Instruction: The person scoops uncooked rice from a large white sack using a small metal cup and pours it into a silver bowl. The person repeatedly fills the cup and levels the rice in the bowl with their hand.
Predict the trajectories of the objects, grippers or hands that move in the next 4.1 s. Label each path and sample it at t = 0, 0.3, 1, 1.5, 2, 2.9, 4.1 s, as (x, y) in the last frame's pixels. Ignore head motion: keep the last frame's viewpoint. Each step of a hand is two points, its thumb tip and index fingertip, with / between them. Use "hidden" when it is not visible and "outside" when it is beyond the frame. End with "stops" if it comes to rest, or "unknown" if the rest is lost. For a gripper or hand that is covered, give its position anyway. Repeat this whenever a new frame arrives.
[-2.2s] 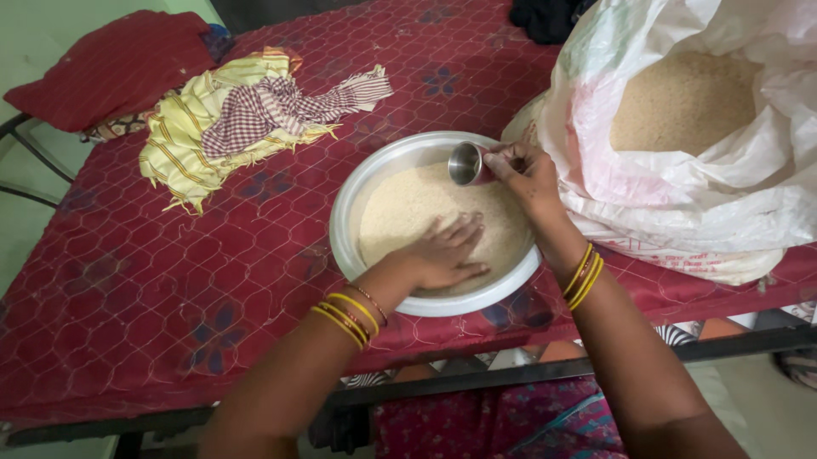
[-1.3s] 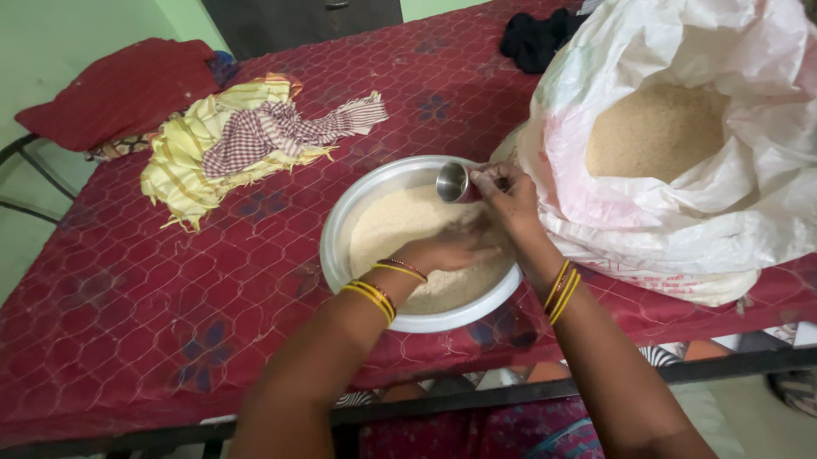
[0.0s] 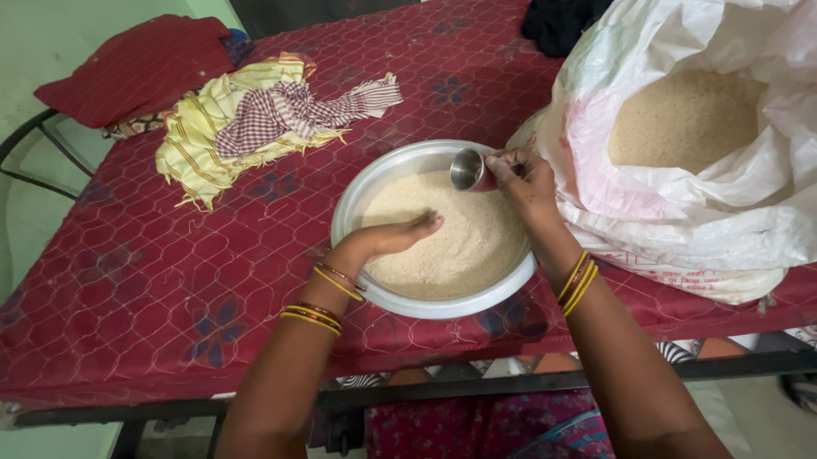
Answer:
small pink metal cup with handle: (472, 171) (472, 172) (472, 169) (470, 171) (469, 170) (461, 184) (685, 101)
left hand: (437, 221)/(428, 214) (424, 232)/(399, 210) (458, 222)/(460, 216) (426, 189)/(429, 188) (457, 216)/(474, 249) (416, 213)/(406, 197) (543, 173)/(549, 151)
right hand: (492, 161)/(491, 166) (490, 161)/(489, 165) (491, 158)/(494, 166) (490, 159)/(491, 166) (489, 159)/(491, 167) (476, 184)/(483, 178) (675, 119)/(682, 116)

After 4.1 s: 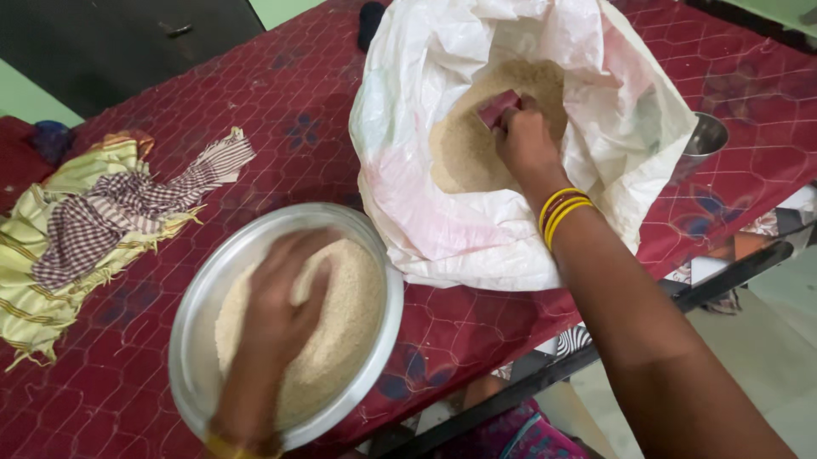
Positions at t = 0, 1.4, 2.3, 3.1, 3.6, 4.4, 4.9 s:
small pink metal cup with handle: (499, 110) (507, 94) (486, 114) (489, 129) (490, 138) (326, 188) (290, 287)
left hand: (337, 258)/(340, 232) (447, 139)/(420, 138) (452, 136)/(428, 136) (501, 136)/(480, 114) (361, 192)/(401, 158) (202, 295)/(233, 271) (210, 288)/(222, 271)
right hand: (497, 128)/(502, 123) (506, 125)/(507, 107) (478, 130)/(485, 121) (485, 153)/(480, 159) (517, 125)/(513, 131) (346, 158)/(355, 171) (293, 267)/(304, 264)

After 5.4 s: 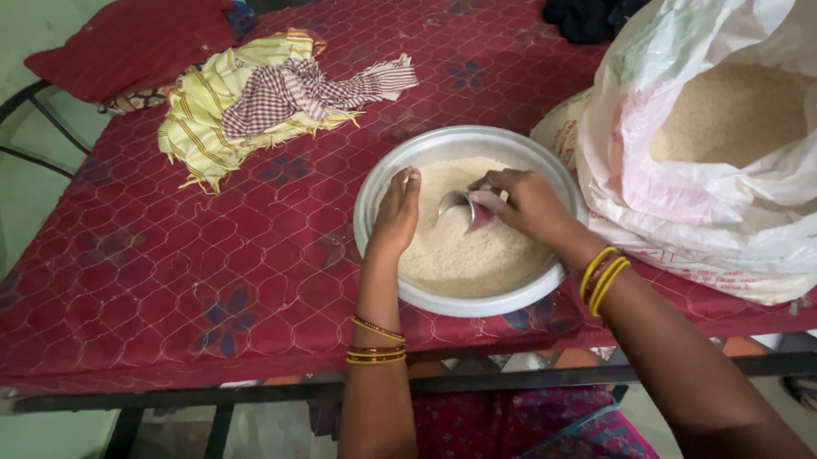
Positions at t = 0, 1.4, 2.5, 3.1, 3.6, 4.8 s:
small pink metal cup with handle: (465, 212) (391, 175) (390, 177) (391, 181) (389, 179) (430, 210)
left hand: (414, 173)/(406, 168) (393, 174)/(369, 153) (396, 173)/(370, 154) (396, 177)/(370, 157) (393, 176)/(366, 156) (432, 197)/(424, 182)
right hand: (476, 194)/(477, 187) (465, 198)/(450, 185) (497, 262)/(495, 276) (480, 187)/(460, 183) (459, 271)/(449, 281) (459, 231)/(455, 219)

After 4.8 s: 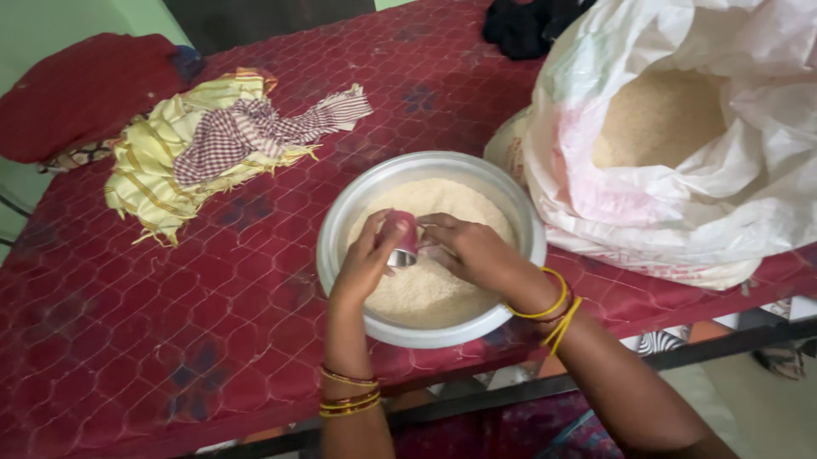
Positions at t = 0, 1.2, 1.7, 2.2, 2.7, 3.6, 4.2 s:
small pink metal cup with handle: (400, 237) (644, 144) (643, 132) (639, 141) (622, 159) (627, 144) (710, 96)
left hand: (400, 225)/(392, 210) (407, 225)/(405, 206) (729, 126)/(707, 127) (591, 143)/(546, 142) (604, 128)/(559, 132) (648, 101)/(636, 110) (516, 147)/(530, 132)
right hand: (431, 255)/(425, 243) (652, 139)/(654, 136) (639, 151)/(648, 134) (643, 152)/(646, 145) (621, 153)/(618, 156) (650, 135)/(640, 149) (771, 73)/(749, 93)

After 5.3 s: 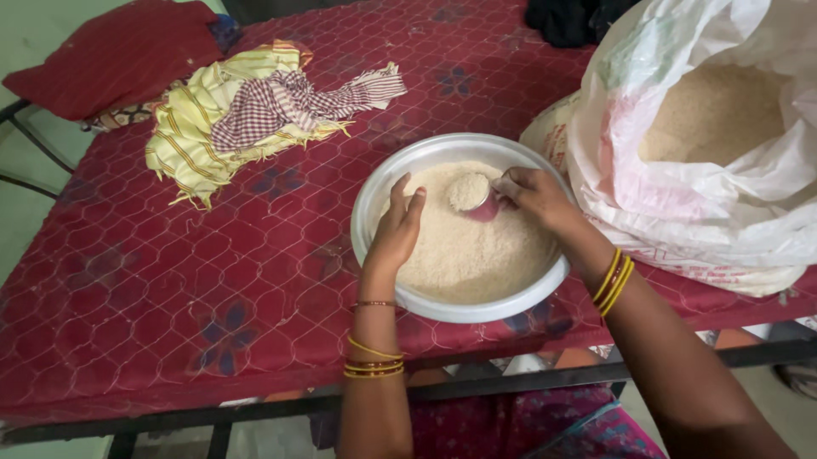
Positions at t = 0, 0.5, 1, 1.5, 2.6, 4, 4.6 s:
small pink metal cup with handle: (475, 198) (478, 190) (485, 187) (481, 186) (474, 188) (500, 154) (505, 150)
left hand: (420, 191)/(406, 174) (429, 210)/(409, 180) (430, 215)/(414, 184) (429, 215)/(417, 185) (430, 216)/(418, 186) (506, 205)/(493, 193) (506, 187)/(479, 161)
right hand: (496, 183)/(495, 195) (497, 181)/(500, 195) (501, 177)/(504, 185) (499, 180)/(504, 178) (493, 188)/(499, 171) (524, 157)/(531, 152) (530, 152)/(536, 149)

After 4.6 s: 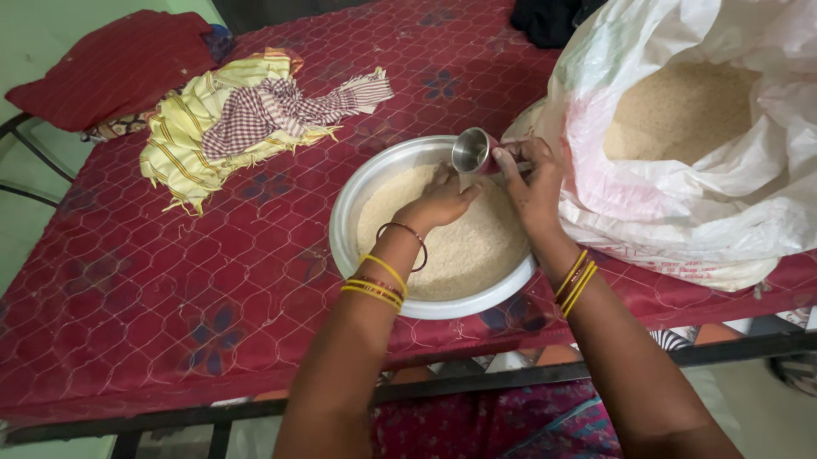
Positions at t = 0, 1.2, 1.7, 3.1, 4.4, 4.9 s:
small pink metal cup with handle: (475, 152) (487, 150) (490, 148) (492, 154) stops
left hand: (484, 188)/(458, 163) (470, 223)/(456, 205) (450, 231)/(466, 239) (427, 177)/(443, 203) (515, 239)/(520, 221) (407, 232)/(414, 253)
right hand: (499, 153)/(506, 150) (511, 146)/(513, 147) (516, 143)/(516, 145) (518, 145)/(515, 147) (523, 142)/(519, 149) (525, 141)/(521, 151)

